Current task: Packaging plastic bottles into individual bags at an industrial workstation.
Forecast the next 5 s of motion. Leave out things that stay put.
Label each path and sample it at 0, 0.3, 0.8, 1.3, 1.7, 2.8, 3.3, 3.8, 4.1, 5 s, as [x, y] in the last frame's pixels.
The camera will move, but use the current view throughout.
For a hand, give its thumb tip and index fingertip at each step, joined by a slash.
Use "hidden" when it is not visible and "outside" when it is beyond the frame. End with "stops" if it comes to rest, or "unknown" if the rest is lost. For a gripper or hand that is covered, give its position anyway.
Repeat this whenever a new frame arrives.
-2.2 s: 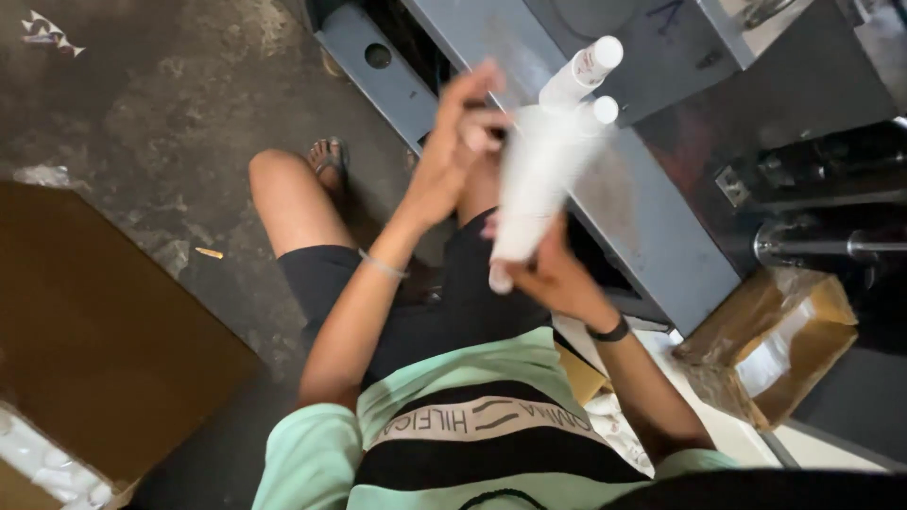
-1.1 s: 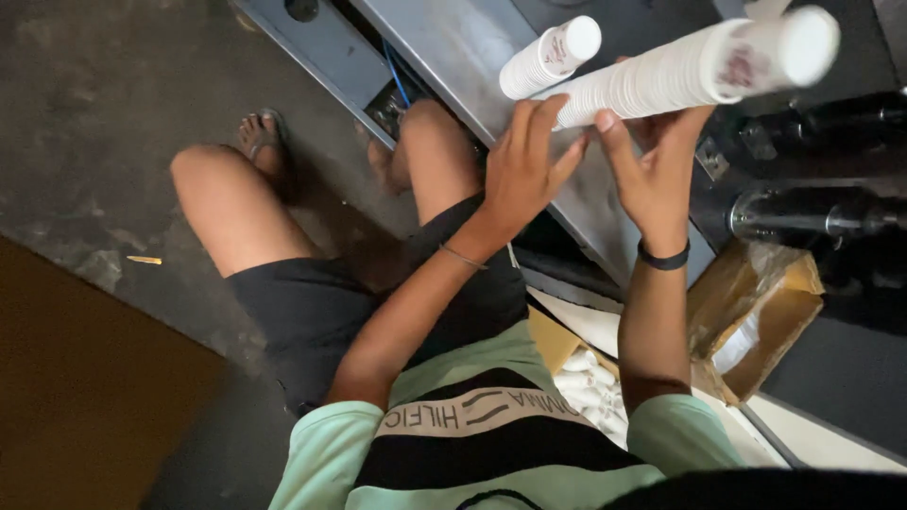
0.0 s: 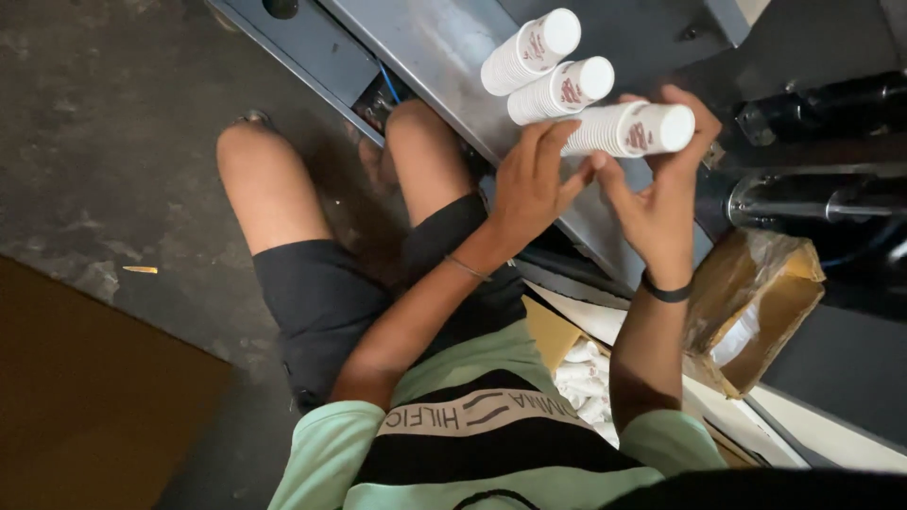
long stack of white paper cups: [621, 130] [591, 131] [588, 120] [588, 120] [588, 120] [588, 120] [588, 120] [588, 120] [554, 141] [513, 220]
short stack of white paper cups: hidden [692, 137] [677, 144] [660, 120] stops
clear plastic bag: hidden hidden hidden hidden [750, 310] [478, 190] [487, 253] [578, 161] [581, 118] [470, 286]
left hand: [596, 167]/[577, 122] [592, 164]/[573, 119] [573, 182]/[556, 145] [578, 167]/[570, 138] [649, 256]/[642, 243] [373, 159]/[384, 166] [483, 221]/[476, 214] [535, 186]/[553, 164] [526, 182]/[549, 166] [518, 279]/[511, 239]
right hand: [600, 156]/[675, 103] [620, 159]/[732, 104] [671, 151]/[774, 129] [764, 303]/[774, 300] [764, 303]/[770, 298] [585, 211]/[580, 218] [507, 262]/[507, 262] [583, 165]/[602, 160] [588, 172]/[594, 154] [474, 300]/[486, 282]

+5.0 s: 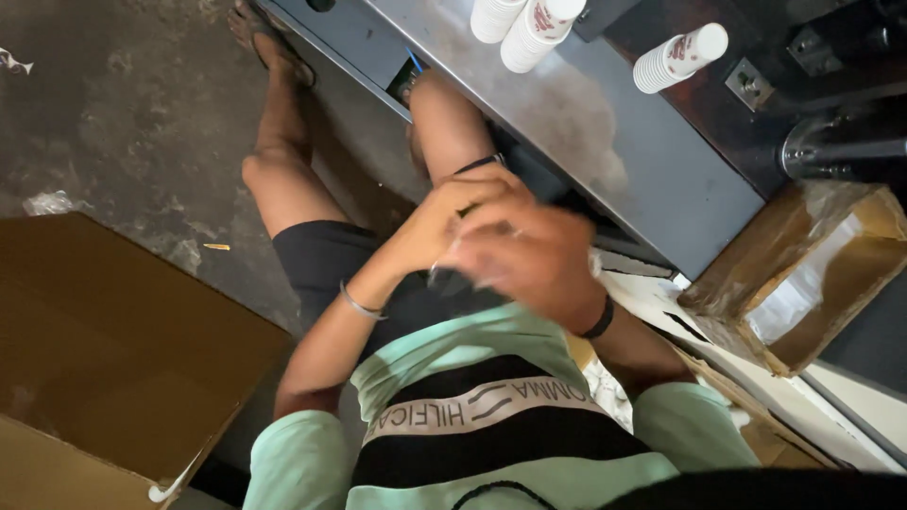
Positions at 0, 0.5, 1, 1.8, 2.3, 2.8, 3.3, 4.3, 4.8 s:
long stack of white paper cups: [509, 195] [484, 247] hidden hidden hidden hidden hidden hidden hidden
stack of white paper cups: [539, 31] [539, 31] [539, 31] [539, 31] [539, 31] [539, 31] [556, 48] [554, 131] [500, 171]
clear plastic bag: [453, 262] [498, 237] hidden hidden hidden hidden hidden hidden hidden
clear plastic bag: hidden hidden [563, 223] [474, 161] [483, 184] [544, 39] [555, 41] [571, 130] [501, 169]
left hand: [507, 252]/[502, 212] [503, 221]/[502, 187] [528, 207]/[540, 199] [492, 218]/[469, 220] [481, 218]/[477, 210] [513, 118]/[535, 95] [528, 127]/[528, 100] [506, 165]/[497, 108] [499, 196]/[510, 169]
right hand: [449, 274]/[462, 256] [512, 220]/[521, 196] [547, 256]/[562, 185] [493, 244]/[511, 229] [487, 228]/[499, 225] [579, 70]/[580, 60] [558, 99]/[602, 39] [504, 193]/[511, 185] [502, 187]/[510, 174]

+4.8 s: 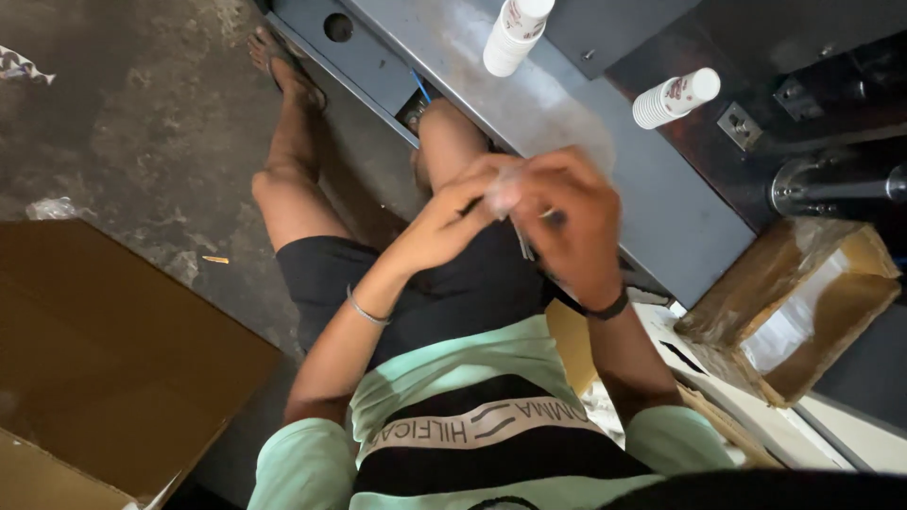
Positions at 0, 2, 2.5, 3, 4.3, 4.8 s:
short stack of white paper cups: [676, 98] [676, 98] [676, 98] [676, 98] [551, 80] [555, 75]
stack of white paper cups: hidden hidden [681, 151] [677, 127] hidden hidden
left hand: [503, 213]/[514, 188] [540, 252]/[543, 249] [517, 247]/[518, 249] [517, 244]/[521, 246] [489, 189]/[473, 164] [486, 177]/[490, 166]

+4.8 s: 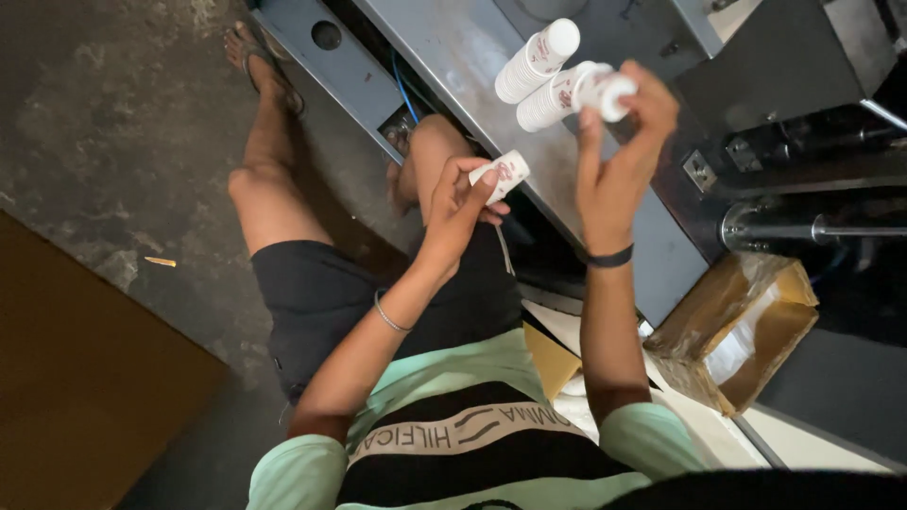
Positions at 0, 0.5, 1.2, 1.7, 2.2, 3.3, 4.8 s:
short stack of white paper cups: [556, 99] [556, 99] [556, 99] [556, 99] [556, 99] [556, 99] [509, 239]
small bunch of white paper cups: [499, 176] [555, 185] [662, 127] stops
clear plastic bag: hidden hidden hidden [743, 270] [539, 228] [498, 182] [522, 226]
left hand: [491, 177]/[494, 168] [505, 186]/[514, 162] [546, 253]/[546, 251] [585, 263]/[587, 249] [526, 224]/[541, 214] [483, 197]/[486, 200] [507, 238]/[527, 208]
right hand: [578, 122]/[614, 99] [557, 185]/[597, 142] [799, 303]/[806, 304] [730, 271]/[741, 270] [561, 212]/[575, 188] [523, 219]/[522, 220] [527, 208]/[536, 196]

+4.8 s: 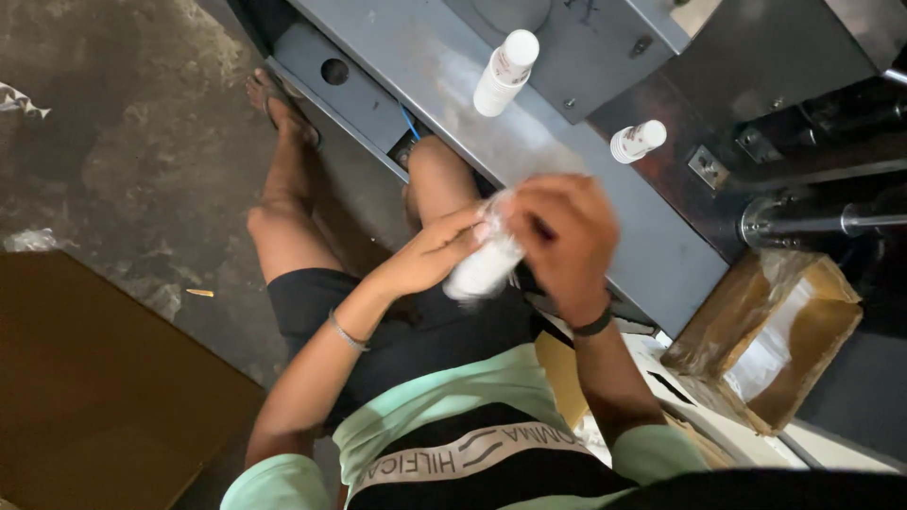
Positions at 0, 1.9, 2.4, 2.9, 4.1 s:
short stack of white paper cups: hidden hidden [586, 140] [524, 133] [526, 112]
left hand: [480, 260]/[498, 228] [381, 235]/[367, 228] [377, 234]/[365, 228] [374, 241]/[361, 232] [368, 252]/[353, 234]
right hand: [490, 230]/[498, 218] [754, 191]/[816, 150] [569, 159]/[604, 128] [523, 151]/[555, 112] outside

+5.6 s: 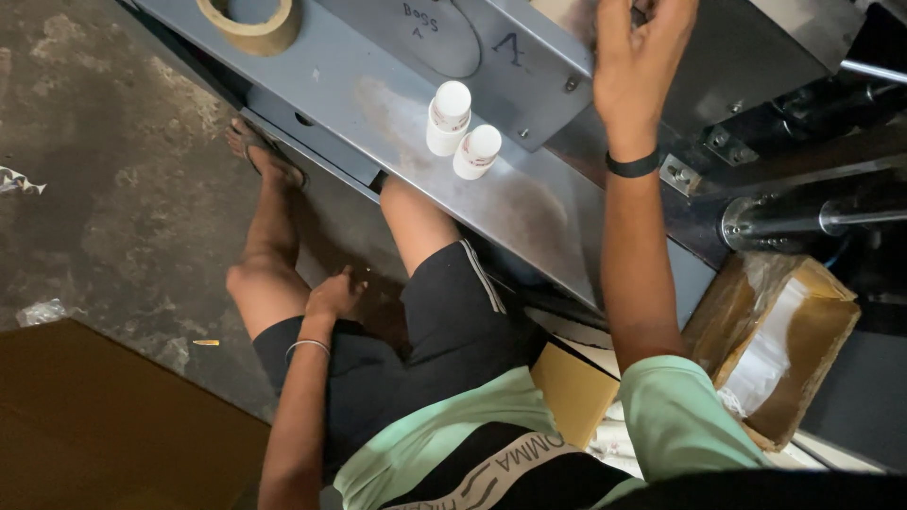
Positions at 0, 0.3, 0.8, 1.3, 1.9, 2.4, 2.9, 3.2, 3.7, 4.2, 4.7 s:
left hand: [365, 283]/[348, 266] [355, 288]/[338, 270] [365, 283]/[350, 269] [367, 285]/[350, 267] [389, 299]/[381, 285] unknown
right hand: outside outside outside outside outside/[624, 0] [609, 7]/[599, 4] [607, 14]/[597, 12] [603, 16]/[594, 14] [603, 7]/[596, 6] stops

